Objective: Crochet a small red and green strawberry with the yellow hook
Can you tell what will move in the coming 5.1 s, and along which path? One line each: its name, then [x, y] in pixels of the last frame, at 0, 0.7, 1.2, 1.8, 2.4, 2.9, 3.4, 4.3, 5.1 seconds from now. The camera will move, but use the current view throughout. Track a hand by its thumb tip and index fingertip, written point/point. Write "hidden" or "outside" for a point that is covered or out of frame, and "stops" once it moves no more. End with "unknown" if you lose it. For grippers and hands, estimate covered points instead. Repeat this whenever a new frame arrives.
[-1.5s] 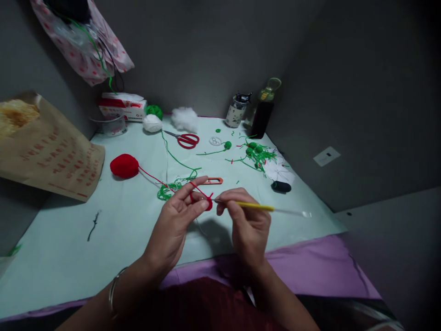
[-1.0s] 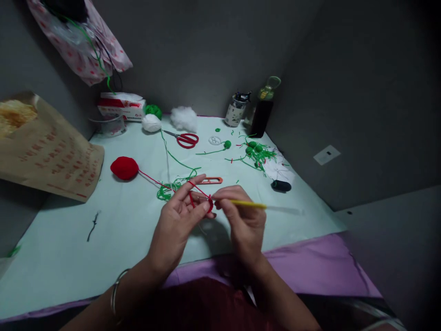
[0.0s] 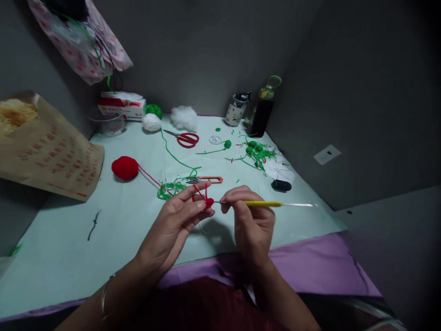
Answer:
yellow crochet hook: [263, 204] [261, 197] [249, 219] [258, 201] [254, 208] [259, 198] [257, 204] [257, 203] [242, 238]
small red crochet piece: [209, 202] [208, 208] [211, 206] [207, 204] [209, 209] [207, 211] [211, 208] [212, 203] [213, 208]
left hand: [211, 200]/[211, 184] [211, 200]/[208, 183] [213, 201]/[209, 179] [211, 198]/[211, 182] [209, 201]/[205, 177] [208, 201]/[211, 181] [212, 204]/[213, 186] [216, 204]/[212, 181] [218, 206]/[210, 178]
right hand: [234, 201]/[224, 203] [238, 197]/[231, 200] [217, 208]/[210, 202] [239, 198]/[231, 197] [225, 202]/[216, 200] [236, 201]/[225, 201] [231, 201]/[221, 202] [228, 199]/[221, 197] [220, 210]/[214, 201]

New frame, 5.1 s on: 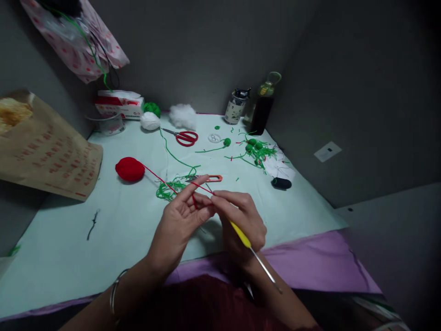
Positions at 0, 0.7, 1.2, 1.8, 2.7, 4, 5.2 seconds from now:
yellow crochet hook: [241, 236] [241, 240] [248, 239] [251, 213] [242, 228] [262, 222] [252, 205]
left hand: [217, 204]/[209, 176] [212, 201]/[212, 179] [206, 200]/[200, 173] [215, 203]/[213, 181] [211, 197]/[215, 185] [208, 200]/[204, 178] [213, 204]/[214, 182]
right hand: [219, 208]/[213, 199] [223, 208]/[214, 201] [217, 215]/[205, 208] [219, 207]/[211, 200] [221, 207]/[211, 199] [228, 211]/[219, 207] [226, 200]/[218, 199]

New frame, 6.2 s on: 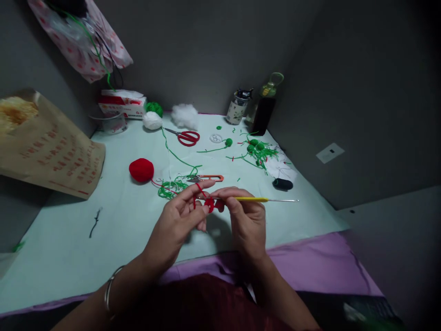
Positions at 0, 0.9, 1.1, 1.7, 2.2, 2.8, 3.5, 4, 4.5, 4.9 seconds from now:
yellow crochet hook: [251, 200] [232, 194] [235, 194] [217, 202] [205, 189] [202, 194] stops
small red crochet piece: [209, 205] [203, 199] [203, 198] [188, 182] [192, 171] [195, 170] [186, 173] [189, 177] stops
left hand: [211, 204]/[214, 182] [205, 191]/[199, 194] [209, 186]/[201, 193] [192, 170]/[187, 178] [196, 179]/[188, 175] [198, 174]/[198, 174] [190, 168]/[184, 173] [192, 174]/[188, 176] stops
right hand: [226, 197]/[218, 196] [206, 204]/[205, 205] [211, 195]/[211, 205] [209, 156]/[211, 170] [193, 165]/[201, 173] [199, 159]/[202, 165] [189, 173]/[184, 172] [190, 170]/[190, 173] [191, 173]/[189, 177] [191, 176]/[188, 178]

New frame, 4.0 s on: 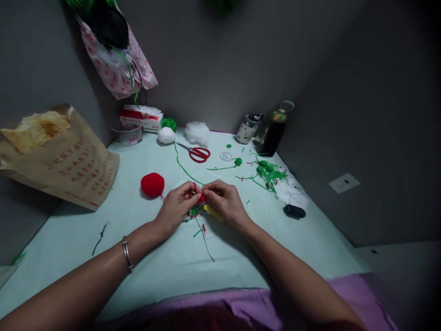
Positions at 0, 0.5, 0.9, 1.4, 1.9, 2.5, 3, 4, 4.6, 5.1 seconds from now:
yellow crochet hook: [213, 213] [213, 213] [213, 213] [213, 213] [213, 213] [213, 213] [213, 213] [213, 213] [213, 213] [223, 223]
orange thread snips: [219, 199] [219, 199] [219, 199] [219, 199] [219, 199] [219, 199] [219, 199] [212, 194] [214, 188] [230, 195]
left hand: [205, 195]/[201, 197] [202, 196]/[199, 197] [204, 196]/[199, 198] [205, 194]/[203, 198] [202, 197]/[197, 193] [203, 199]/[199, 196] [202, 196]/[194, 195] [199, 193]/[191, 192] [198, 192]/[193, 189] [201, 195]/[200, 192]
right hand: [203, 191]/[202, 193] [204, 194]/[201, 197] [203, 196]/[199, 198] [203, 196]/[200, 196] [206, 196]/[206, 199] [204, 199]/[204, 202] [221, 183]/[218, 186] [215, 193]/[211, 201] [216, 196]/[209, 186] [207, 215]/[197, 213]

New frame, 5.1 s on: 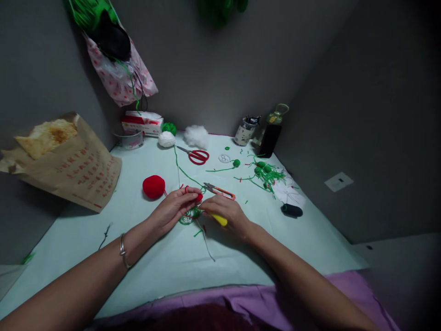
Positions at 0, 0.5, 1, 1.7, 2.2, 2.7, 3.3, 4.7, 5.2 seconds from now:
yellow crochet hook: [220, 219] [250, 202] [293, 215] [297, 217] [252, 225] [240, 229] [244, 229] [270, 249] [265, 248]
small red crochet piece: [198, 199] [216, 209] [273, 215] [276, 213] [236, 246] [222, 249] [228, 255] [228, 236] [225, 237]
left hand: [200, 195]/[199, 193] [222, 208]/[215, 201] [194, 182]/[189, 182] [207, 236]/[206, 248] [211, 224]/[211, 235] [217, 230]/[218, 236] [224, 212]/[235, 208] [232, 232]/[227, 202] [228, 230]/[226, 204]
right hand: [206, 213]/[196, 212] [226, 200]/[219, 201] [271, 212]/[276, 209] [278, 209]/[279, 206] [229, 239]/[224, 227] [216, 240]/[217, 244] [222, 242]/[222, 250] [231, 230]/[229, 229] [229, 230]/[225, 228]

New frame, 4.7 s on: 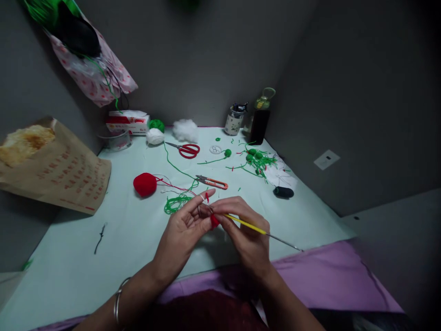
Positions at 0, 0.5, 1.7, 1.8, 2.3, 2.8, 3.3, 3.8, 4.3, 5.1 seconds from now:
yellow crochet hook: [251, 226] [247, 226] [230, 227] [227, 223] [244, 217] [244, 215] [252, 221] [247, 217] [253, 210] [240, 225]
small red crochet piece: [214, 221] [212, 222] [198, 222] [192, 218] [209, 217] [208, 216] [204, 218] [210, 219] [207, 222] [210, 213]
left hand: [218, 216]/[214, 190] [214, 214]/[213, 192] [204, 209]/[210, 199] [198, 205]/[204, 194] [210, 213]/[208, 191] [212, 212]/[200, 183] [207, 208]/[208, 188] [215, 215]/[209, 190] [210, 214]/[211, 194] [212, 211]/[207, 189]
right hand: [216, 214]/[213, 213] [215, 215]/[209, 212] [232, 183]/[230, 186] [237, 182]/[235, 166] [225, 213]/[212, 212] [219, 214]/[211, 211] [225, 215]/[218, 209] [218, 214]/[209, 208] [230, 208]/[224, 208] [215, 211]/[215, 208]

